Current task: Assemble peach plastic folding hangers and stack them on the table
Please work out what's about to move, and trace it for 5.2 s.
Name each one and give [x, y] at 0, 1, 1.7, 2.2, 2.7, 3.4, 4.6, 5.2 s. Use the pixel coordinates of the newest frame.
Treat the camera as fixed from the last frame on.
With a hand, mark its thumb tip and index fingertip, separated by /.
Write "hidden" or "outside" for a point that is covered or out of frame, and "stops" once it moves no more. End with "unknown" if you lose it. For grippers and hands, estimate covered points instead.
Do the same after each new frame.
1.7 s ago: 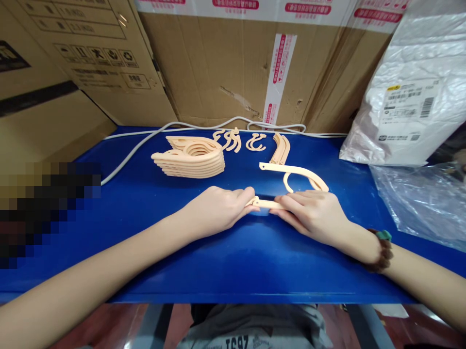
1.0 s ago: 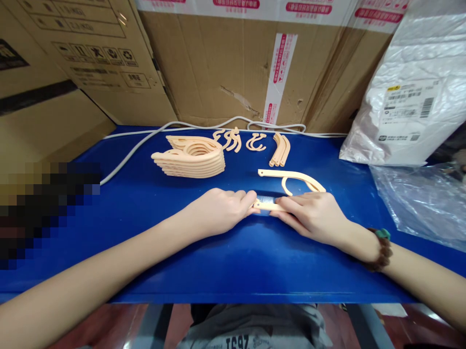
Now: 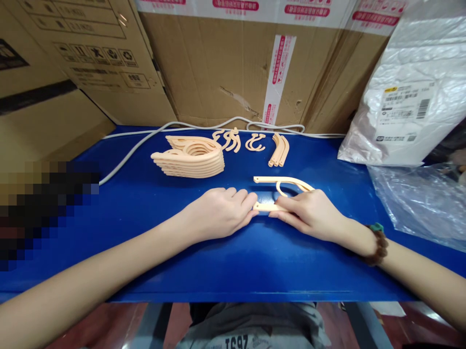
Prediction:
peach folding hanger body with hook: [289, 189] [289, 189] [290, 189] [290, 187] [290, 188] [290, 189] [288, 179] [284, 185]
right hand: [273, 213]/[284, 214] [272, 214]/[283, 214] [274, 212]/[285, 212] [274, 212]/[284, 211] [274, 214]/[286, 213] [272, 213]/[285, 213] [277, 205]/[285, 202] [289, 184]/[288, 185]

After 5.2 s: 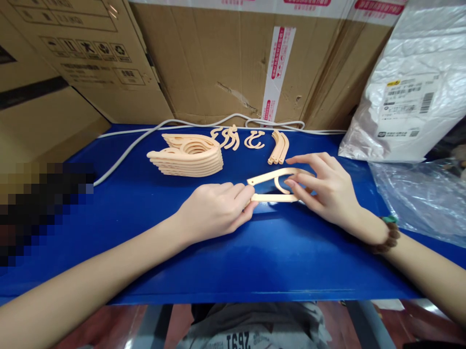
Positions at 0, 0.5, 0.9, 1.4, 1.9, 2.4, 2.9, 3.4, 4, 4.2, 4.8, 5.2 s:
peach folding hanger body with hook: [284, 183] [286, 189] [287, 190] [290, 192] [287, 195] [286, 195] [277, 197] [271, 201] [270, 202] [266, 199] [245, 193] [244, 190]
peach hanger arm extension: hidden hidden [257, 222] [250, 196] [249, 219] [252, 221] hidden hidden [245, 181] [249, 189] [240, 174] [243, 169]
left hand: [255, 200]/[243, 202] [257, 218]/[247, 212] [250, 219]/[250, 219] [252, 200]/[259, 203] [254, 204]/[263, 203] [264, 239]/[258, 216] [257, 203]/[260, 197] [257, 199]/[256, 194] [252, 192]/[255, 188] [242, 186]/[254, 178] [241, 184]/[243, 170] [242, 179]/[244, 171]
right hand: [290, 183]/[289, 183] [290, 183]/[284, 179] [294, 181]/[283, 177] [291, 181]/[282, 176] [288, 183]/[281, 180] [288, 183]/[281, 180] [287, 190]/[280, 190] [284, 199]/[277, 199] [285, 201]/[277, 200] [288, 203]/[272, 201] [263, 196]/[264, 187] [251, 202]/[251, 194]

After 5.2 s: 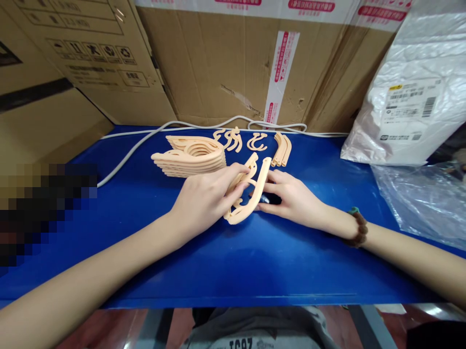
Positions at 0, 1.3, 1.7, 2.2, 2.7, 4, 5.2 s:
peach folding hanger body with hook: [248, 193] [246, 196] [246, 196] [246, 198] [242, 201] [244, 198] [243, 194]
peach hanger arm extension: [247, 172] [258, 180] [258, 183] [257, 187] [255, 185] [258, 182] [258, 179]
peach hanger arm extension: hidden [292, 201] [303, 191] [295, 200] [289, 209] [289, 194] [283, 201]
left hand: [246, 182]/[248, 174] [243, 190]/[257, 185] [242, 187]/[253, 187] [243, 190]/[251, 190] [242, 187]/[245, 188] [263, 217]/[260, 213] [265, 213]/[265, 207]
right hand: [255, 204]/[254, 197] [298, 176]/[294, 172] [289, 199]/[283, 187] [283, 203]/[274, 193] [279, 223]/[282, 209] [283, 197]/[283, 191] [277, 208]/[272, 206]

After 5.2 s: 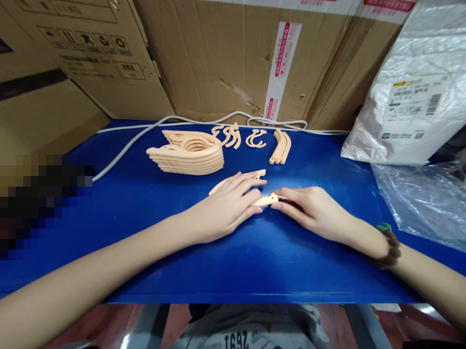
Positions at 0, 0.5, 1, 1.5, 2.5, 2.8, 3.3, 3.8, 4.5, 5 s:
peach folding hanger body with hook: [240, 191] [240, 192] [240, 193] [241, 191] [241, 192] [241, 192] [241, 193] [241, 194] [246, 202] [246, 204]
peach hanger arm extension: [281, 199] [275, 199] [275, 202] [282, 199] [277, 201] [276, 201] [279, 205] [279, 206] [294, 223] [293, 230]
left hand: [261, 210]/[262, 204] [261, 209]/[258, 209] [260, 210]/[260, 209] [260, 209]/[261, 207] [261, 208]/[258, 207] [261, 209]/[260, 207] [260, 210]/[259, 209] [260, 211]/[259, 210] [263, 216]/[256, 206] [254, 199]/[260, 178]
right hand: [275, 205]/[270, 203] [278, 206]/[272, 195] [277, 206]/[270, 190] [275, 204]/[268, 190] [277, 205]/[272, 190] [276, 204]/[271, 188] [275, 207]/[271, 190] [275, 208]/[274, 197] [277, 243]/[274, 210] [275, 259]/[264, 217]

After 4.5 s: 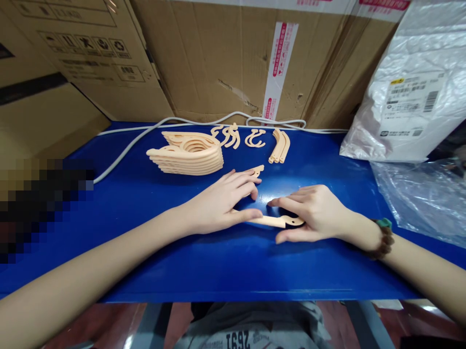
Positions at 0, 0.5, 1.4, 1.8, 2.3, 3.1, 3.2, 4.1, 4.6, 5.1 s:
peach folding hanger body with hook: [245, 201] [245, 203] [245, 202] [244, 201] [244, 202] [246, 199] [246, 198] [251, 197] [253, 201] [268, 201]
peach hanger arm extension: [293, 221] [292, 228] [287, 209] [277, 203] [265, 213] hidden hidden [264, 198] [263, 199] [254, 201]
left hand: [262, 214]/[256, 205] [253, 198]/[259, 177] [255, 198]/[257, 179] [253, 195]/[257, 175] [252, 193]/[256, 177] [252, 191]/[258, 176] [250, 188]/[258, 176] [238, 186]/[256, 179] [242, 187]/[260, 183] [250, 209]/[268, 182]
right hand: [276, 241]/[274, 208] [275, 256]/[264, 216] [277, 205]/[276, 191] [269, 237]/[266, 202] [271, 239]/[259, 217] [277, 223]/[257, 217] [277, 221]/[257, 216] [281, 193]/[270, 187] [280, 194]/[271, 188] [272, 229]/[261, 187]

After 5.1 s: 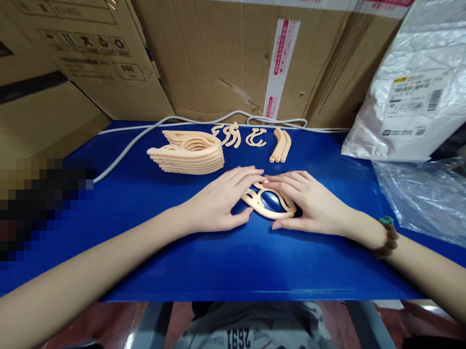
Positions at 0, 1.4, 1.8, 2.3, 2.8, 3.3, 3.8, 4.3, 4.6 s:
peach folding hanger body with hook: [269, 201] [229, 131] [192, 133] [193, 138] stops
peach hanger arm extension: hidden [202, 123] [175, 125] hidden hidden hidden hidden hidden hidden
peach hanger arm extension: [255, 201] [201, 142] [173, 137] hidden hidden hidden hidden hidden hidden
left hand: [251, 209]/[269, 181] [220, 160]/[218, 105] [181, 148]/[188, 113] [183, 151]/[191, 122] [184, 151]/[190, 122] [184, 153]/[190, 123] [162, 113]/[170, 111] [175, 104]/[189, 99] [255, 186]/[261, 178]
right hand: [273, 228]/[262, 187] [285, 191]/[276, 173] [275, 204]/[268, 184] stops

